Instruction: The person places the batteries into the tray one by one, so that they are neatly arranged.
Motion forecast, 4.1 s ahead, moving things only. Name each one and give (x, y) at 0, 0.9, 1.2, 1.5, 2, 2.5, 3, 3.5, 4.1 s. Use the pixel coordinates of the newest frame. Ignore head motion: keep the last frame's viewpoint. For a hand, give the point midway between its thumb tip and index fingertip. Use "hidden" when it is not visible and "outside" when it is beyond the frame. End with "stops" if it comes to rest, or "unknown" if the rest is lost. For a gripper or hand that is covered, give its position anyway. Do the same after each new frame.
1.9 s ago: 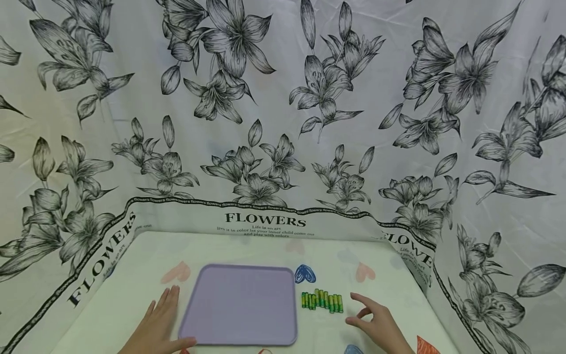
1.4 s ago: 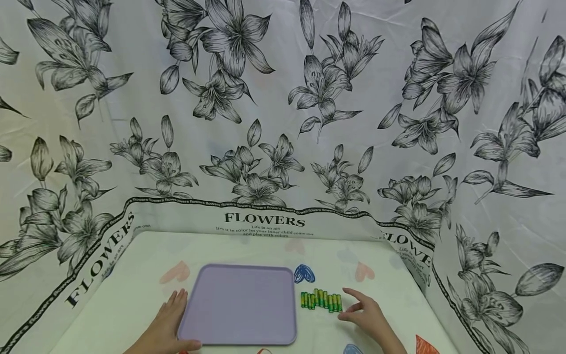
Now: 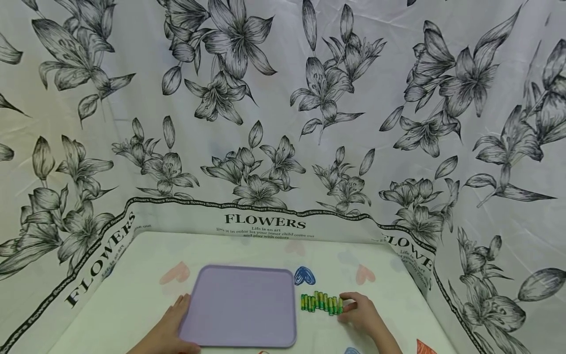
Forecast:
green and yellow battery: (341, 306) (323, 291) (315, 288) (306, 287) (293, 289) (284, 286) (267, 289) (252, 289) (231, 294)
right hand: (334, 310) (316, 295) (306, 291) (298, 289) (284, 293) (276, 290) (258, 293) (244, 293) (222, 299)

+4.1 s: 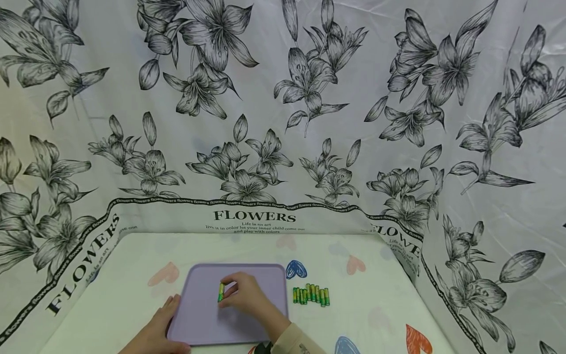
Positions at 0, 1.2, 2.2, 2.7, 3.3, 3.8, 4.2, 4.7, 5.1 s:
green and yellow battery: (221, 292) (216, 306) stops
right hand: (212, 297) (206, 311) (211, 298) (217, 293) (235, 288) (251, 289) (263, 289) (282, 287) (296, 284)

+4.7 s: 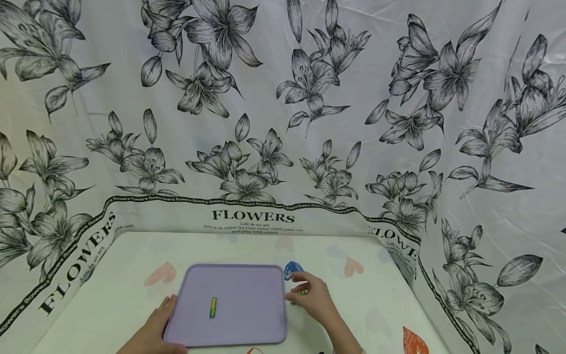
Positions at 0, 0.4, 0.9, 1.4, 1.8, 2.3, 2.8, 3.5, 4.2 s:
green and yellow battery: (325, 298) (325, 298) (325, 298) (325, 298) (325, 298) (326, 299) (326, 294) (305, 282) (276, 279)
right hand: (281, 288) (295, 285) (311, 287) (317, 298) (320, 303) (320, 302) (320, 297) (298, 284) (269, 281)

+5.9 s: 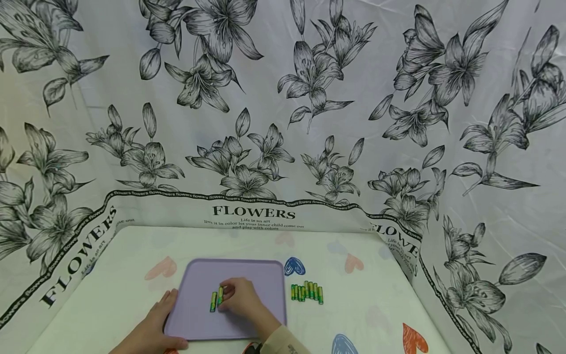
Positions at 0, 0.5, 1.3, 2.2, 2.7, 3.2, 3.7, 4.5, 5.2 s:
green and yellow battery: (320, 295) (320, 295) (320, 295) (320, 295) (320, 295) (320, 295) (320, 294) (311, 287) (282, 282)
right hand: (211, 301) (210, 304) (227, 289) (275, 276) (300, 281) (314, 292) (315, 298) (305, 290) (275, 285)

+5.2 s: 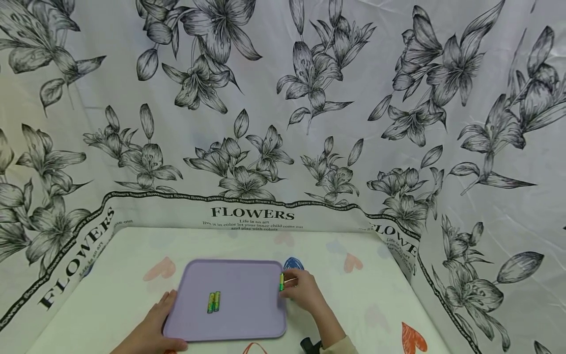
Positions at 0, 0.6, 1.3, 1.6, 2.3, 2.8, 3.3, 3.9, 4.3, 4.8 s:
green and yellow battery: (281, 282) (263, 282) (233, 290) (225, 295) (221, 300) stops
right hand: (275, 285) (255, 286) (224, 295) (216, 300) (213, 304) (224, 297) (259, 284) (293, 283) (305, 291) (308, 295)

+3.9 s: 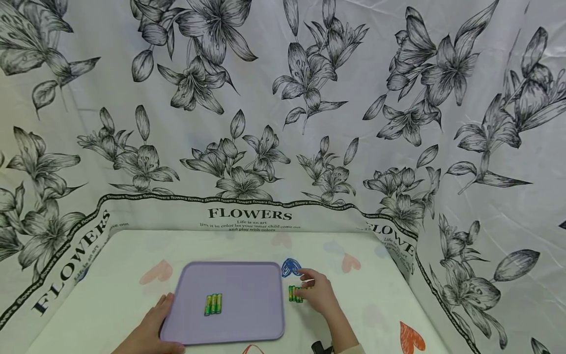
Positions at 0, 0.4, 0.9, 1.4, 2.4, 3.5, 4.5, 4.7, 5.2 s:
green and yellow battery: (313, 291) (313, 291) (313, 291) (314, 292) (287, 284) (241, 287) (224, 302) stops
right hand: (290, 284) (303, 292) (306, 295) (308, 295) (280, 287) (231, 291) (216, 305) (219, 302) (231, 292)

